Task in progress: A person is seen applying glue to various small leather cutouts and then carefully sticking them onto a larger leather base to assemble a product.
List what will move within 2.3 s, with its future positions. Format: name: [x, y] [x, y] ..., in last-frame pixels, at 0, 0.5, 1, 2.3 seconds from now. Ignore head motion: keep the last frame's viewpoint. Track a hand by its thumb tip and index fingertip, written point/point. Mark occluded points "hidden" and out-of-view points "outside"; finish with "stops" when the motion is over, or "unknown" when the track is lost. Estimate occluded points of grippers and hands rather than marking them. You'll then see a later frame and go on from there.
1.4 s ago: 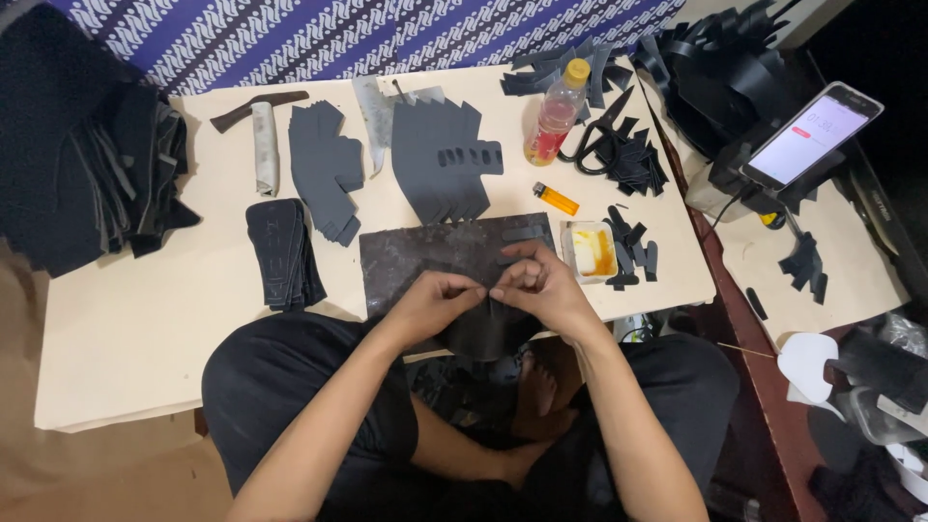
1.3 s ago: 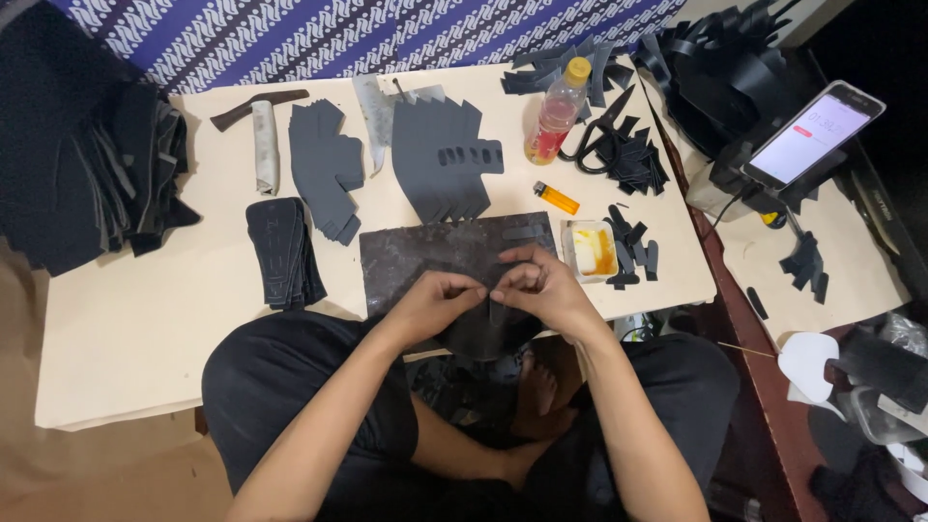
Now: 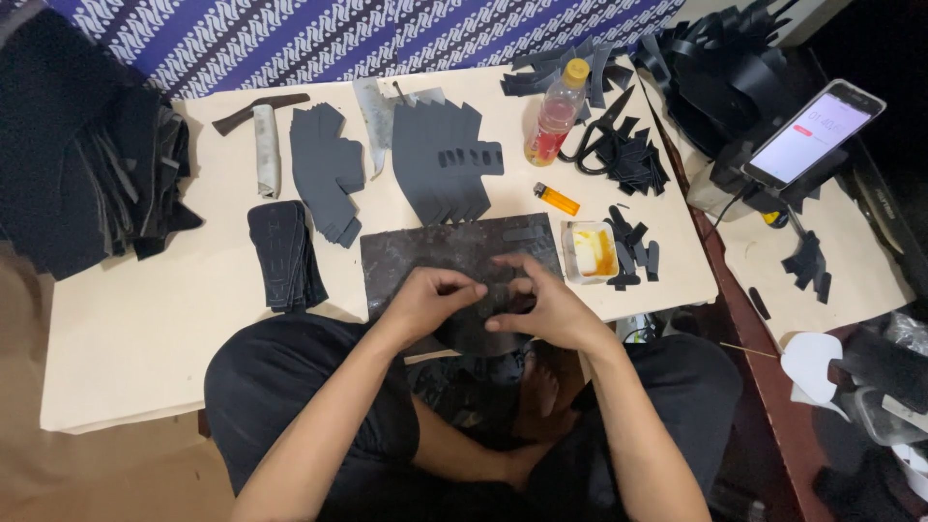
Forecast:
black leather base piece: [483, 310] [485, 310] [479, 285] [489, 279]
left hand: [483, 292]/[486, 293] [485, 297]/[478, 301] [462, 270]/[450, 284] [463, 257]/[455, 259]
right hand: [491, 332]/[495, 268] [495, 339]/[498, 267] [516, 276]/[520, 248] [490, 294]/[495, 264]

